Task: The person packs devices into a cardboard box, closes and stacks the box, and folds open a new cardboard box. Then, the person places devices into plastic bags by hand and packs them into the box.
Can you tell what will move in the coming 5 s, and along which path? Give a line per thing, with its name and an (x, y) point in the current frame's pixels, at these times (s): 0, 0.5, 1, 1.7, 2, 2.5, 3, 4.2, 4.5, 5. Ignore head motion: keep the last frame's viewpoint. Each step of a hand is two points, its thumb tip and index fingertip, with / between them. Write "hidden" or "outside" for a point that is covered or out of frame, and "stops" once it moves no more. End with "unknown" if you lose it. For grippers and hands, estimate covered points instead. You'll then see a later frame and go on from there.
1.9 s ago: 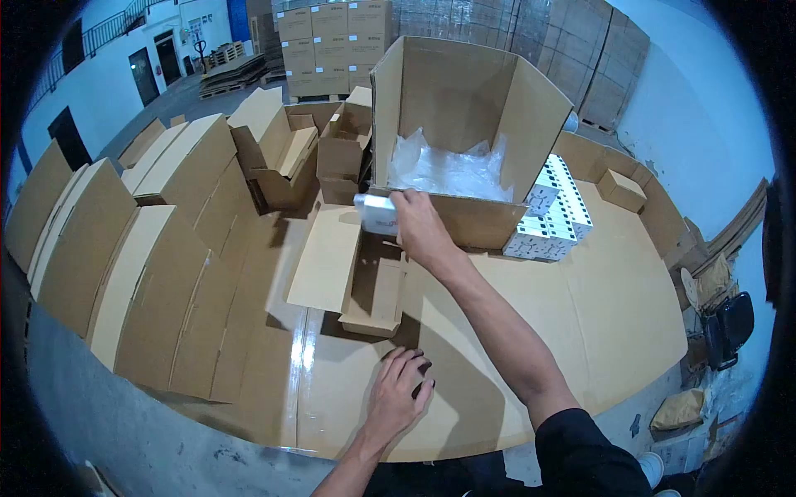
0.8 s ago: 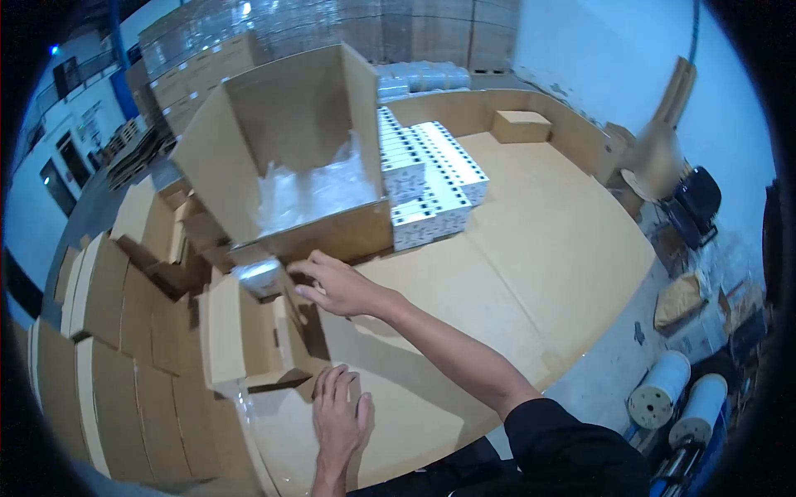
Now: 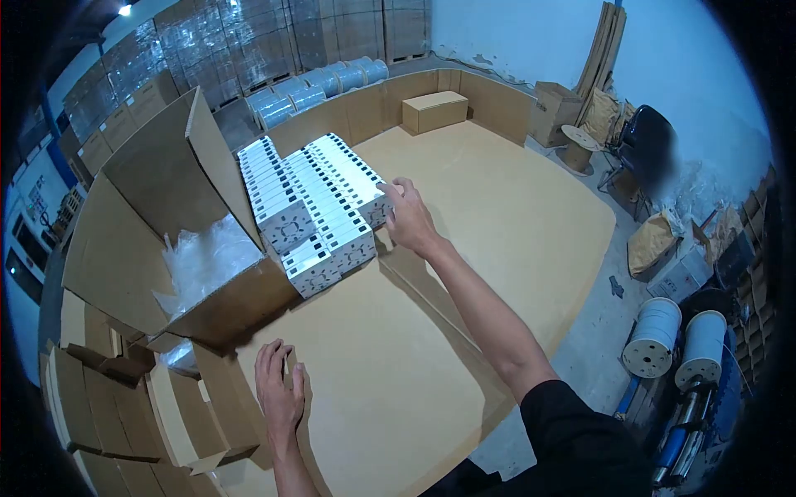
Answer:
white square device with logo: (376, 209) (382, 216) (407, 236) (268, 350) (253, 341) (262, 346) (255, 347) stops
clear plastic bag: hidden hidden hidden hidden hidden hidden hidden hidden (222, 258) (209, 244)
right hand: (392, 213)/(382, 187) (393, 219)/(385, 197) (419, 243)/(414, 228) (285, 352)/(275, 335) (281, 353)/(276, 344) (293, 345)/(288, 321) (314, 338)/(295, 312) (317, 326)/(307, 322) stops

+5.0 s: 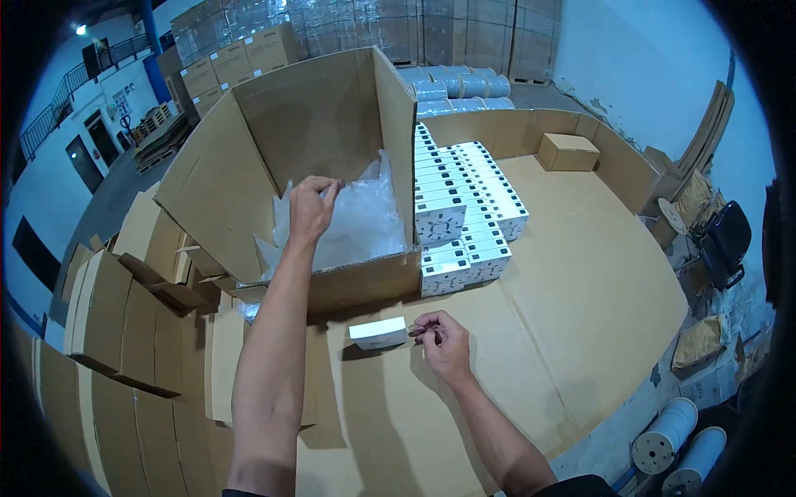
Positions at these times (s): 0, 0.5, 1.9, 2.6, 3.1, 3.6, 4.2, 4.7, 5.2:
clear plastic bag: (342, 211) (314, 165) (382, 376) (376, 352) (385, 349) (377, 339) (384, 359) (362, 357) (356, 359)
left hand: (342, 183)/(336, 182) (298, 121)/(304, 125) (340, 368)/(352, 377) (354, 367)/(362, 367) (360, 368)/(363, 366) (355, 369)/(353, 368) (359, 374)/(352, 360) (331, 368)/(341, 374) (331, 367)/(338, 375)
right hand: (430, 329)/(420, 324) (430, 328)/(422, 325) (410, 352)/(406, 351) (415, 353)/(430, 339) (426, 341)/(420, 340) (404, 359)/(401, 357) (417, 347)/(413, 350) (389, 376)/(393, 366) (399, 376)/(408, 374)

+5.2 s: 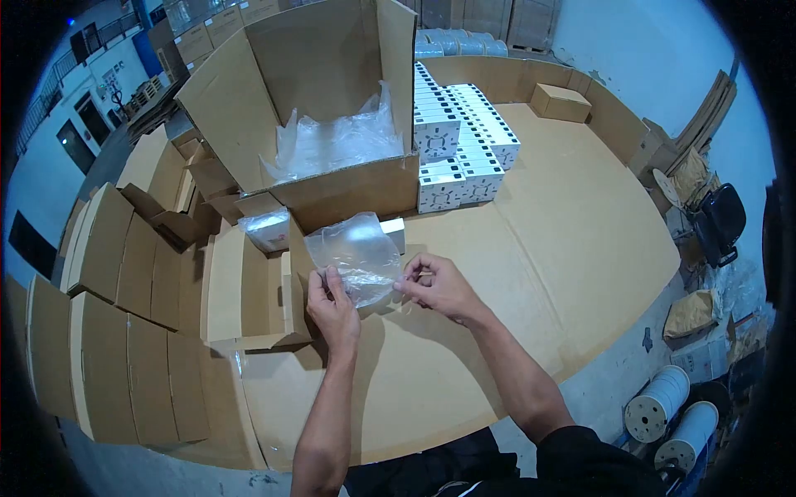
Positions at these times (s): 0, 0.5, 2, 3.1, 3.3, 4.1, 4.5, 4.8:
clear plastic bag: (356, 260) (351, 258) (400, 280) (380, 282) (378, 286) (362, 281) (350, 278) (360, 281)
left hand: (331, 268)/(338, 281) (323, 266)/(332, 278) (345, 265)/(355, 277) (382, 287)/(351, 267) (395, 303)/(369, 278) (373, 292)/(349, 273) stops
right hand: (398, 278)/(408, 278) (399, 274)/(400, 275) (434, 244)/(428, 253) (405, 260)/(404, 269) (403, 262)/(405, 269) (380, 256)/(383, 245) (376, 272)/(375, 264) (381, 272)/(376, 260)

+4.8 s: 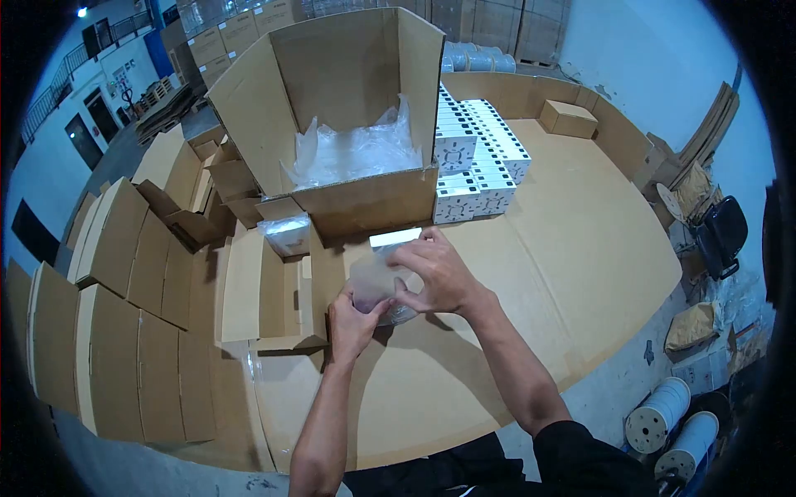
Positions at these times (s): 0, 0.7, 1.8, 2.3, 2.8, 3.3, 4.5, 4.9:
white square device with logo: (392, 240) (392, 240) (394, 243) (397, 222) (393, 226) (392, 256) (388, 256) (391, 265)
clear plastic bag: (379, 287) (392, 301) (385, 287) (389, 292) (389, 293) (390, 298) (389, 269) (388, 262)
left hand: (391, 302)/(367, 283) (402, 320)/(382, 290) (398, 312)/(375, 288) (401, 318)/(380, 288) (401, 318)/(383, 290) (400, 317)/(379, 290) (366, 255)/(374, 254) (354, 248)/(369, 242)
right hand: (401, 278)/(397, 266) (387, 289)/(380, 282) (417, 252)/(407, 233) (422, 232)/(429, 221) (427, 228)/(434, 227) (417, 239)/(427, 234) (417, 238)/(416, 236) (420, 236)/(420, 235)

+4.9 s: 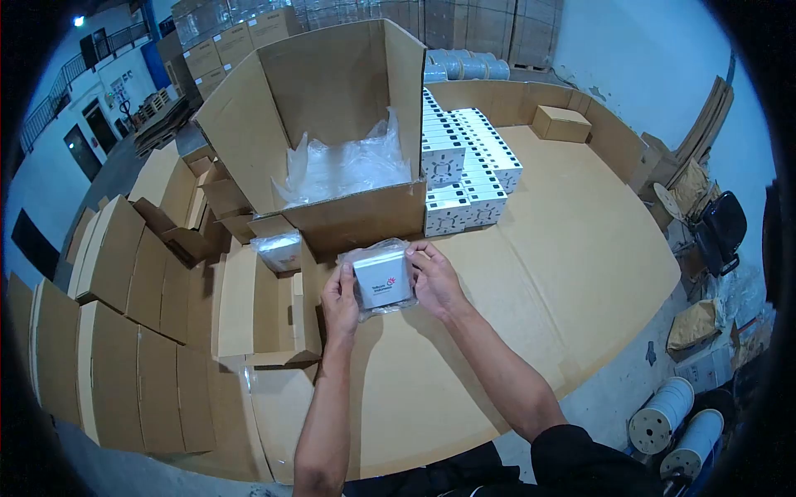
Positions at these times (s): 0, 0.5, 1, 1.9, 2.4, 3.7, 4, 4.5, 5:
white square device with logo: (382, 280) (378, 275) (378, 277) (386, 281) (383, 280) (389, 278) (384, 280) (355, 244) (278, 239)
clear plastic bag: (378, 277) (375, 269) (374, 271) (382, 274) (381, 274) (389, 278) (385, 281) (350, 245) (276, 240)
left hand: (344, 264)/(360, 258) (336, 264)/(352, 250) (371, 278)/(367, 266) (357, 266)/(349, 281) (359, 267)/(351, 279) (387, 281)/(379, 267) (387, 284)/(380, 273) (385, 382)/(358, 346) (364, 416)/(337, 385)
right hand: (409, 250)/(410, 249) (407, 251)/(410, 251) (392, 273)/(388, 253) (399, 264)/(408, 266) (399, 280)/(391, 276) (403, 278)/(399, 263) (400, 280)/(392, 266) (381, 246)/(373, 231) (295, 237)/(291, 220)

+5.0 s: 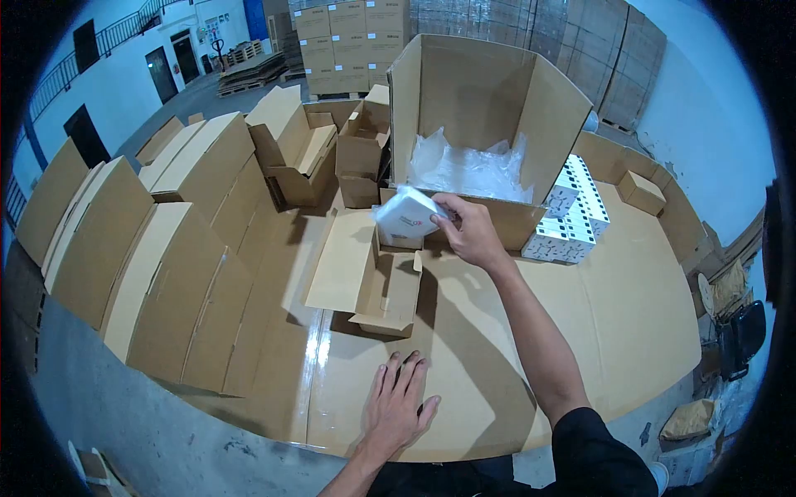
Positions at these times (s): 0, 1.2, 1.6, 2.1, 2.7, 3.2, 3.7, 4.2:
white square device with logo: (409, 214) (399, 234) stops
clear plastic bag: (405, 214) (397, 231) stops
white square device with logo: (601, 225) (601, 225) (601, 225) (596, 228) (595, 234) (606, 250) (562, 272) (492, 260)
left hand: (436, 400)/(421, 365) (443, 391)/(434, 356) (496, 326)/(495, 295) (496, 290)/(497, 265) unknown
right hand: (436, 217)/(435, 201) (424, 241)/(420, 220) (571, 243)/(570, 230) (601, 239)/(609, 219) (600, 245)/(605, 228) (612, 261)/(615, 248) (570, 281)/(575, 265) (503, 282)/(504, 262)

